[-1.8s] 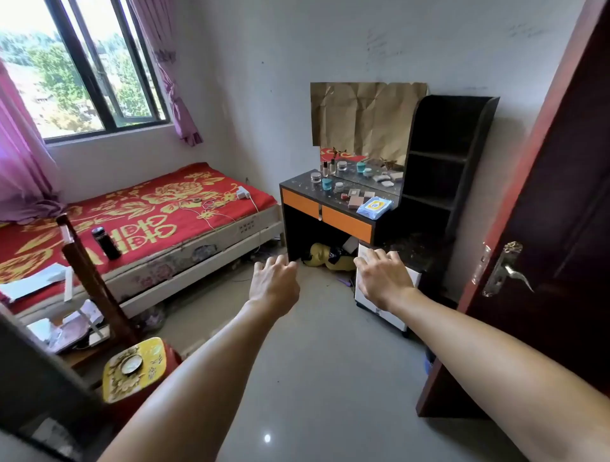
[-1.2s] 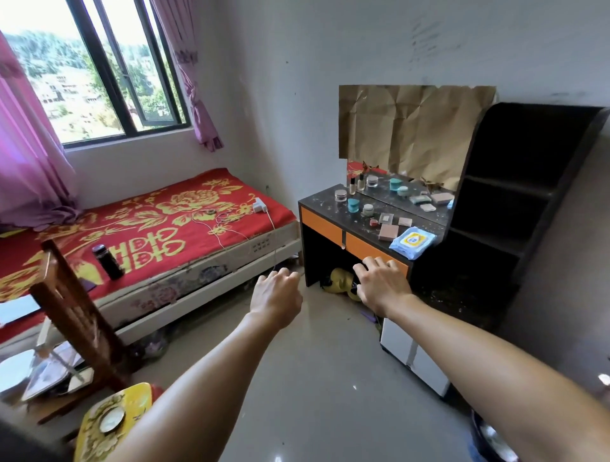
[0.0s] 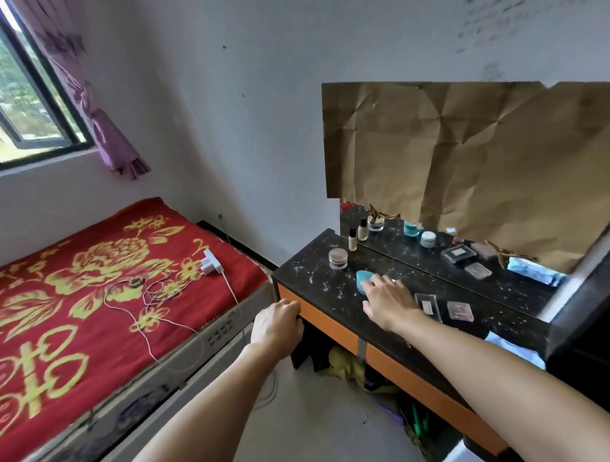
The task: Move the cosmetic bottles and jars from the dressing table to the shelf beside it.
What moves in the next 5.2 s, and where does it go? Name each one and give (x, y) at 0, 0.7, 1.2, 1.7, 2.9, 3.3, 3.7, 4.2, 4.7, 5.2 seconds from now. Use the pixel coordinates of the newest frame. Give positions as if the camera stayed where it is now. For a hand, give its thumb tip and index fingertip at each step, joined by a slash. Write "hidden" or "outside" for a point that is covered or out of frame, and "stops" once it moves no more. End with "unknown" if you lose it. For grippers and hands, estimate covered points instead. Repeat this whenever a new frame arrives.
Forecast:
clear round powder jar: (338, 258) (338, 258) (340, 257) (325, 259) (433, 302) (601, 342) outside outside outside outside
beige foundation bottle with black cap: (353, 240) (353, 240) (353, 240) (352, 240) (519, 346) outside outside outside outside outside
left hand: (298, 315)/(297, 313) (301, 252)/(300, 252) (341, 259)/(337, 243) (327, 259)/(325, 250) (426, 312)/(449, 289) (591, 360)/outside outside outside outside outside
right hand: (364, 300)/(366, 287) (356, 255)/(360, 252) (367, 247)/(372, 244) (344, 239)/(354, 238) (499, 341)/(513, 349) outside outside outside outside outside

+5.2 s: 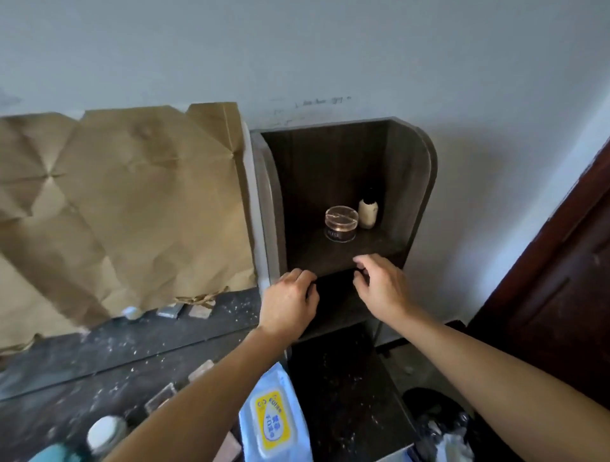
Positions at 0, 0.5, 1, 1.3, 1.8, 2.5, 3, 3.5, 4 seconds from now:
teal jar: (55, 454) (55, 454) (55, 454) outside (66, 448) (261, 370) (337, 250) (323, 235) (310, 225)
white cream jar: (107, 434) (107, 434) (107, 434) (105, 433) (139, 399) (328, 363) (396, 272) (366, 241) (368, 233)
left hand: (313, 289)/(313, 282) (126, 448)/(124, 441) outside outside/(48, 440) outside/(59, 437) (268, 399)/(254, 356) (341, 271)/(329, 231) (331, 247)/(316, 214) (314, 251)/(309, 220)
right hand: (356, 275)/(354, 260) (229, 383)/(222, 372) (111, 436)/(114, 406) (102, 449)/(98, 408) (127, 413)/(137, 385) (315, 384)/(328, 355) (386, 287)/(400, 258) (360, 253)/(369, 226) (370, 250)/(370, 222)

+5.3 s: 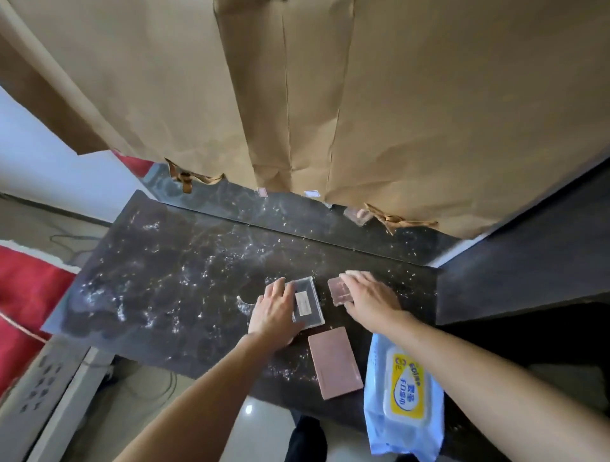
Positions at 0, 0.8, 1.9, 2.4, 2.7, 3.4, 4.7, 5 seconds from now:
black compact with clear lid: (304, 303) (305, 307) (573, 356) (599, 319) (602, 325) stops
small square pink compact: (339, 291) (344, 298) outside outside outside (547, 293) (555, 299) (555, 299)
left hand: (306, 319)/(293, 280) (302, 305)/(294, 283) (565, 357)/(560, 346) (606, 341)/(594, 334) (588, 335)/(580, 341) (481, 367)/(487, 336) (288, 374)/(281, 358) (290, 348)/(284, 318)
right hand: (346, 299)/(341, 274) (341, 310)/(350, 286) outside outside outside (566, 296)/(563, 295) (360, 392)/(357, 341) (343, 400)/(331, 320)

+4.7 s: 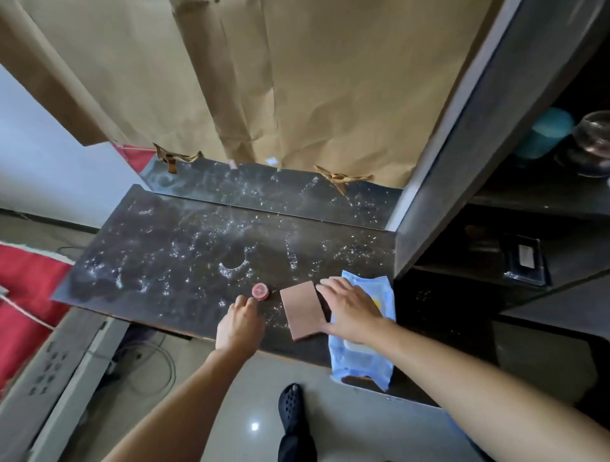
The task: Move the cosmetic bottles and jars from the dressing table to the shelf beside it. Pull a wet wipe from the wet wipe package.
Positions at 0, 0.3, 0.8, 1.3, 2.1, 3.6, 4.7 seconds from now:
pink rectangular palette: (303, 310) (297, 310) (296, 304) (417, 303) (443, 248) stops
small round pink pot: (260, 291) (263, 291) (253, 283) (335, 290) (392, 348) (483, 265) (483, 265)
left hand: (260, 314)/(254, 304) (265, 300)/(260, 277) (253, 293)/(249, 280) (337, 301)/(332, 292) (397, 360)/(396, 353) (423, 290)/(414, 277) (331, 321)/(342, 320)
right hand: (319, 322)/(318, 283) (310, 337)/(300, 275) (299, 309)/(302, 284) (422, 300)/(425, 286) (442, 248)/(452, 228) (487, 347)/(478, 335) (389, 320)/(390, 325)

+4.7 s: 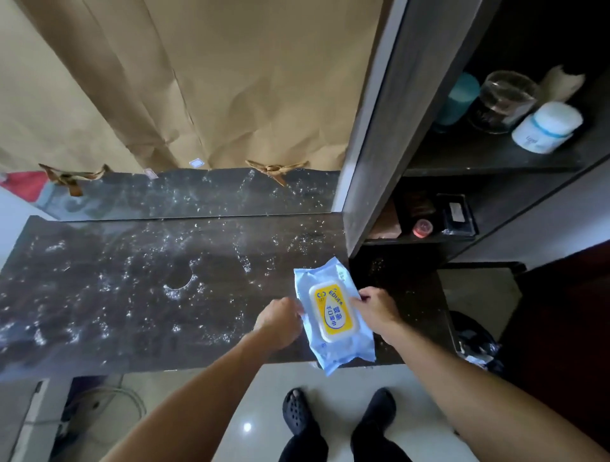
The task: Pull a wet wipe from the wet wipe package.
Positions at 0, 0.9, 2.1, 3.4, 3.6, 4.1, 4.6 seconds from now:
left hand: (296, 317)/(306, 312) (326, 322)/(335, 298) (294, 290)/(294, 293) (312, 325)/(308, 326) stops
right hand: (350, 301)/(352, 305) (371, 326)/(367, 309) (348, 314)/(350, 309) (335, 308)/(338, 312) (338, 305)/(341, 310) (341, 314)/(344, 319) (340, 306)/(343, 310)

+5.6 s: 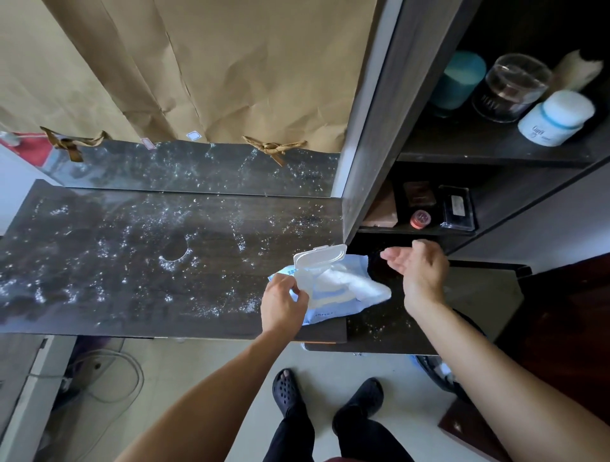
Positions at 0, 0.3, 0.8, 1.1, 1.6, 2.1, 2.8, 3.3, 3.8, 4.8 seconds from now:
blue wet wipe package: (322, 289) (319, 291) (329, 298) (330, 299) (327, 302) (328, 306) (322, 299) (322, 297) (325, 291) (323, 299)
white wet wipe: (360, 287) (342, 281) (348, 267) (354, 272) (354, 284) (354, 283) (362, 280) (335, 292) (374, 274) (373, 328)
left hand: (300, 293)/(298, 297) (297, 294)/(295, 298) (330, 284)/(315, 272) (325, 277)/(322, 285) (316, 291)/(311, 289) (324, 296)/(314, 297) (333, 291)/(327, 278) (313, 283)/(303, 281) (330, 300)/(313, 286) (303, 285)/(301, 294)
right hand: (411, 246)/(402, 244) (346, 295)/(348, 275) (365, 251)/(378, 266) (373, 254)/(378, 273) (370, 264)/(365, 271) (376, 262)/(371, 269) (399, 250)/(395, 251) (333, 308)/(327, 277) (364, 265)/(377, 274) (329, 312)/(331, 310)

